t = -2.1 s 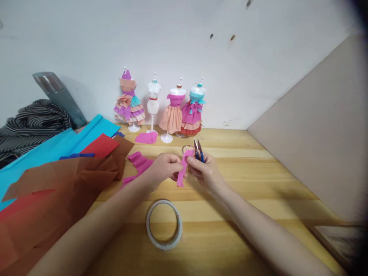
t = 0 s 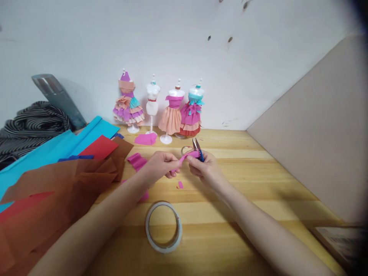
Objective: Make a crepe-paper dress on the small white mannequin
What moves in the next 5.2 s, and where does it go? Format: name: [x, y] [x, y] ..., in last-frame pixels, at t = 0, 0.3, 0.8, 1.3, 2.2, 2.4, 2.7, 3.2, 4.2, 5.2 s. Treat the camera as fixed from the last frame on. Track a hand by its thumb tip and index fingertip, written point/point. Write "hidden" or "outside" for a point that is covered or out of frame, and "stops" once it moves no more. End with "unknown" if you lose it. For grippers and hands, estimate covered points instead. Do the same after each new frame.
blue-handled thread snips: [198, 151] [196, 152] [196, 152] [198, 152] [196, 152] [195, 154] [195, 154] [186, 167] [183, 169] [181, 170]
narrow pink crepe-paper strip: [183, 159] [184, 159] [185, 160] [184, 163] [185, 159] [183, 167] [182, 166] [174, 151] [172, 154] [172, 156]
left hand: [183, 163]/[180, 171] [181, 162]/[181, 168] [171, 138]/[176, 162] [185, 157]/[180, 176] [189, 164]/[182, 171] [191, 166]/[181, 173] [189, 167]/[181, 170] [177, 149]/[176, 153] [173, 151]/[172, 155] [173, 153]/[173, 155]
right hand: [185, 156]/[188, 158] [182, 160]/[188, 163] [184, 161]/[192, 164] [185, 162]/[186, 161] [183, 160]/[191, 164] [183, 161]/[192, 166] [188, 158]/[189, 164] [183, 161]/[181, 170] [181, 161]/[178, 174] [179, 163]/[179, 175]

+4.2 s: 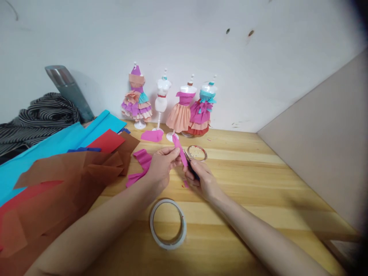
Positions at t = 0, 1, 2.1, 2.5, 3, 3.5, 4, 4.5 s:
blue-handled thread snips: [191, 167] [189, 169] [204, 152] [210, 151] [210, 156] [200, 162] stops
narrow pink crepe-paper strip: [181, 152] [180, 154] [188, 165] [192, 166] [185, 156] [185, 149] [187, 150] [189, 151]
left hand: [182, 148]/[181, 152] [181, 150]/[181, 152] [197, 159]/[192, 163] [194, 157]/[194, 168] [190, 161]/[187, 162] [190, 156]/[185, 155] [190, 157]/[187, 156] [188, 155]/[187, 151]
right hand: [190, 159]/[185, 172] [188, 161]/[186, 173] [195, 156]/[195, 161] [195, 156]/[202, 160] [209, 148]/[199, 160] [197, 157]/[196, 172] stops

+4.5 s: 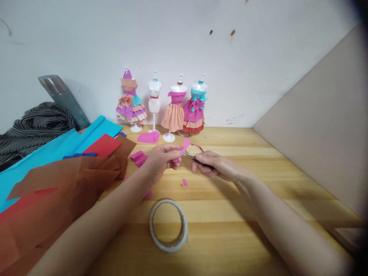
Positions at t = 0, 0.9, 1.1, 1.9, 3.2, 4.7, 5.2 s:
blue-handled thread snips: [198, 160] [197, 162] [196, 161] [196, 161] [205, 147] [189, 230] [197, 216]
narrow pink crepe-paper strip: [183, 149] [182, 152] [179, 154] [181, 158] [175, 155] [175, 233] [170, 224]
left hand: [183, 153]/[183, 149] [184, 152]/[184, 148] [184, 154]/[183, 145] [190, 160]/[184, 146] [180, 154]/[179, 152] [172, 243]/[174, 193] [177, 248]/[178, 230]
right hand: [193, 155]/[195, 170] [194, 157]/[195, 173] [191, 155]/[193, 171] [190, 154]/[194, 170] [193, 157]/[193, 158] [169, 254]/[178, 245] [178, 236]/[184, 227]

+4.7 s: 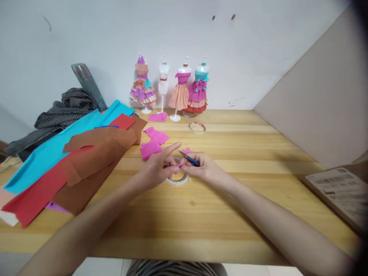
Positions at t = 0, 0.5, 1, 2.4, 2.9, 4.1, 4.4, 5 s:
blue-handled thread snips: [190, 159] [195, 147] [191, 152] [190, 155] [176, 173] [175, 178] stops
narrow pink crepe-paper strip: [181, 163] [178, 154] [173, 162] [170, 159] [167, 159] [169, 164] stops
left hand: [179, 169]/[180, 145] [183, 160]/[183, 162] [178, 161]/[178, 166] [175, 153]/[171, 162] [168, 153]/[166, 165] [171, 158]/[169, 173] stops
right hand: [178, 168]/[183, 170] [183, 154]/[187, 159] [178, 160]/[185, 163] [189, 151]/[181, 160] [177, 170]/[170, 179] [175, 171]/[169, 180] [174, 172]/[169, 180] [173, 172]/[172, 184]

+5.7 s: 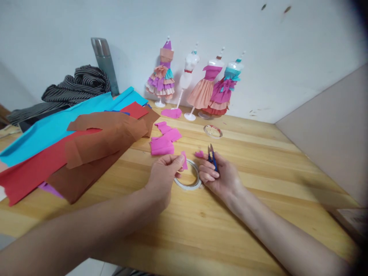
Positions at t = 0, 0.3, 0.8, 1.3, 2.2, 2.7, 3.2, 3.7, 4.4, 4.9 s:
blue-handled thread snips: [213, 159] [206, 162] [211, 158] [213, 155] [198, 163] [197, 165] [200, 161] [200, 162] [196, 165] [195, 163]
narrow pink crepe-paper strip: [184, 160] [187, 161] [195, 166] [195, 171] [192, 165] [191, 165] [192, 165] [190, 156] stops
left hand: [190, 154]/[184, 163] [192, 156]/[186, 168] [195, 156]/[194, 168] [196, 168]/[195, 170] [192, 161]/[190, 164] [190, 161]/[189, 164] [193, 160]/[191, 165] [190, 151]/[186, 156] [189, 154]/[187, 157] [191, 154]/[187, 158]
right hand: [210, 146]/[207, 157] [196, 171]/[193, 164] [196, 166]/[200, 173] [198, 165]/[195, 162] [199, 161]/[198, 174] [197, 162]/[191, 175] [201, 158]/[199, 172] [201, 160]/[196, 172] [196, 163]/[195, 176] [196, 163]/[194, 176]

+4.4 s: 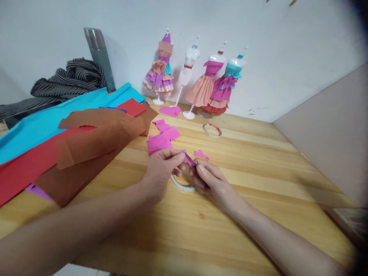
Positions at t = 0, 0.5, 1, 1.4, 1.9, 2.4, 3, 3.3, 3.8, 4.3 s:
blue-handled thread snips: [195, 166] [194, 164] [195, 162] [216, 153] [203, 159] [197, 165] [196, 165] [196, 163] [210, 153] [218, 155]
narrow pink crepe-paper strip: [189, 159] [189, 159] [189, 159] [186, 156] [186, 155] [185, 154] [185, 155] [185, 155] [180, 149] [194, 154]
left hand: [189, 154]/[186, 158] [190, 155]/[186, 159] [191, 154]/[186, 159] [188, 151]/[183, 155] [188, 150]/[182, 155] [187, 148]/[181, 153] [186, 150]/[181, 154] [186, 150]/[181, 154] [184, 145]/[176, 151] [198, 146]/[189, 151]
right hand: [196, 164]/[194, 177] [195, 164]/[194, 177] [195, 164]/[196, 178] [214, 143]/[213, 154] [204, 154]/[196, 167] [197, 161]/[191, 174] [197, 161]/[193, 176] [196, 162]/[195, 177] [210, 153]/[215, 158] [196, 167]/[189, 154]

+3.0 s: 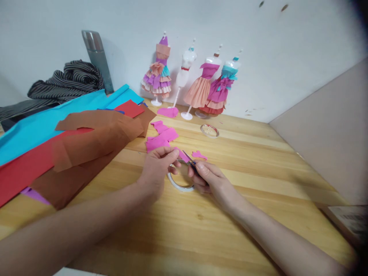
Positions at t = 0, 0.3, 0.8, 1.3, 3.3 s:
blue-handled thread snips: [193, 166] [193, 164] [208, 153] [215, 155] [215, 155]
narrow pink crepe-paper strip: [182, 156] [182, 156] [178, 150] [191, 155] [189, 163]
left hand: [183, 150]/[179, 155] [184, 151]/[179, 155] [181, 146]/[174, 152] [195, 147]/[186, 152] unknown
right hand: [194, 161]/[191, 177] [193, 163]/[192, 177] [208, 154]/[212, 159] [193, 167]/[186, 155] [195, 165]/[197, 168]

